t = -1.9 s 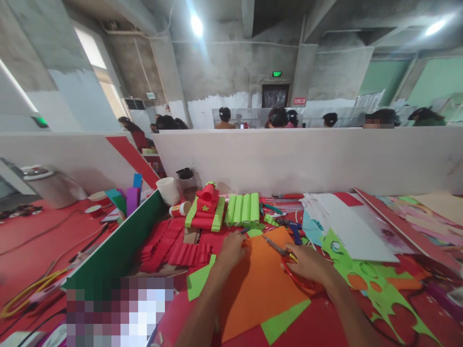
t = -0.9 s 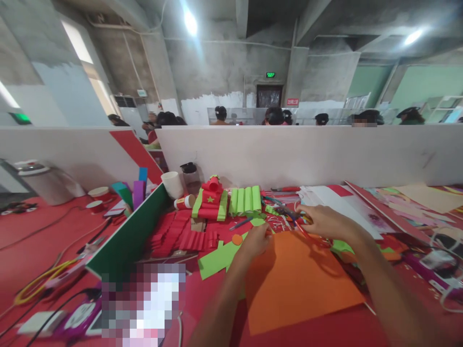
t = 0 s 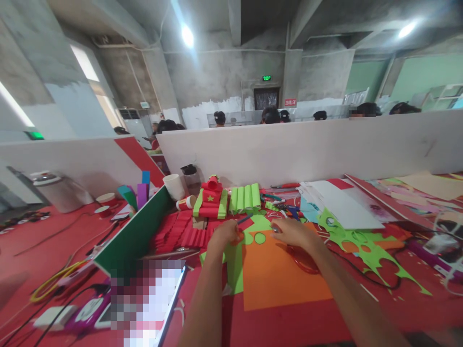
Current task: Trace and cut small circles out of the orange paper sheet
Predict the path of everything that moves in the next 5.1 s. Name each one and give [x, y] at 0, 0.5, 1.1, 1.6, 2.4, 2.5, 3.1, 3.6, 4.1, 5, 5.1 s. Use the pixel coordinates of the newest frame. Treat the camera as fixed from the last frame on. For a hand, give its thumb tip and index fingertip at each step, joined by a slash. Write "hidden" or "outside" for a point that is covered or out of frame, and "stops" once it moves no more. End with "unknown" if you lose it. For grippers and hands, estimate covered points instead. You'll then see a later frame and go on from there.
small orange paper circle: [253, 227] [262, 223] [264, 221] [264, 219] stops
left hand: [237, 239]/[236, 235] [264, 220]/[255, 224] [264, 221]/[260, 227] [261, 217]/[259, 217] [268, 217]/[268, 213] [267, 218]/[266, 213] [266, 221]/[263, 218] [268, 226]/[271, 212] [265, 228]/[275, 215] [267, 228]/[271, 214] [268, 229]/[270, 214]
right hand: [274, 234]/[272, 228] [259, 228]/[259, 223] [264, 223]/[267, 223] [266, 219]/[268, 220] [270, 217]/[271, 217] [269, 218]/[272, 217] [269, 220]/[269, 215] [271, 217]/[270, 214] stops

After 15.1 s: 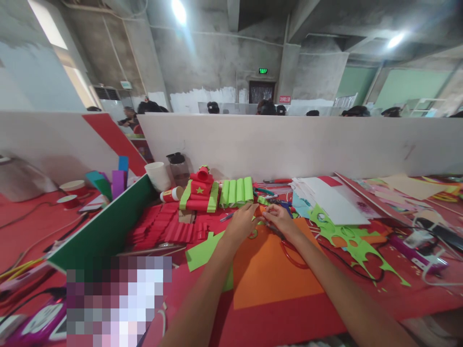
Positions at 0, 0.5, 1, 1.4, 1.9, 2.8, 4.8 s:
orange paper sheet: [278, 266] [278, 266] [278, 266] [278, 266] [278, 266] [267, 249] [276, 265]
small orange paper circle: [260, 211] [259, 212] [260, 216] [259, 217] [251, 219] [236, 222] [236, 222]
left hand: [261, 218]/[260, 206] [256, 211]/[257, 209] [258, 213]/[259, 214] [256, 213]/[257, 216] [235, 218]/[236, 218] [246, 229]/[248, 228] [258, 232]/[259, 230]
right hand: [263, 213]/[266, 214] [262, 214]/[263, 211] [262, 214]/[262, 214] [261, 214]/[261, 216] [264, 227]/[263, 227] [271, 237]/[263, 237] unknown

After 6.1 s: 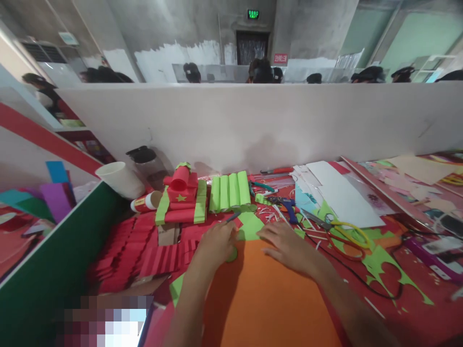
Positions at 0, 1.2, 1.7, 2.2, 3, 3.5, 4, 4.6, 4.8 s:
blue-grey pen: [232, 218] [223, 230] [244, 217] [255, 217] [263, 217] [269, 230] [268, 239] stops
left hand: [234, 238]/[235, 238] [259, 288]/[253, 263] [259, 287]/[254, 263] [259, 279]/[256, 269] [261, 276]/[258, 261] [261, 273]/[258, 263] [261, 271]/[257, 259] stops
right hand: [265, 247]/[259, 237] [232, 225]/[224, 226] [241, 218]/[241, 218] [252, 220]/[253, 221] [258, 218]/[250, 221] [258, 233]/[254, 234] [257, 242]/[258, 247] [258, 246]/[258, 248] [259, 247]/[259, 249]

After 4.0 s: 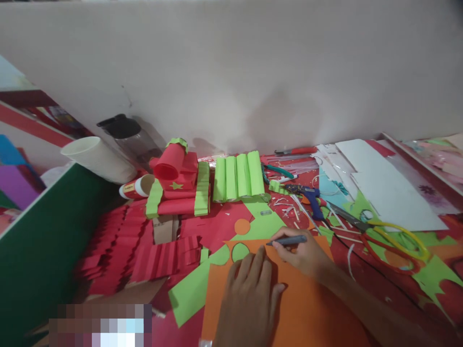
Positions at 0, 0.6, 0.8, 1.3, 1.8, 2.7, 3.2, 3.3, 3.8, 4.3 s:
blue-grey pen: [287, 241] [288, 242] [288, 242] [289, 242] [288, 247] [285, 253] [286, 253] [285, 253] [296, 232] [265, 234]
left hand: [279, 283]/[273, 265] [277, 282]/[274, 266] [276, 280]/[273, 268] [250, 278]/[270, 266] [239, 281]/[268, 260] [242, 274]/[269, 260] [243, 273]/[269, 257] [243, 273]/[269, 257] [257, 280]/[271, 263] [299, 283]/[284, 267]
right hand: [273, 244]/[273, 249] [275, 248]/[275, 250] [275, 249]/[275, 252] [275, 251]/[275, 255] [275, 257]/[275, 258] [273, 262]/[271, 263] [272, 262]/[269, 262] [272, 263]/[268, 262] [282, 238]/[284, 237] [260, 243]/[262, 248]

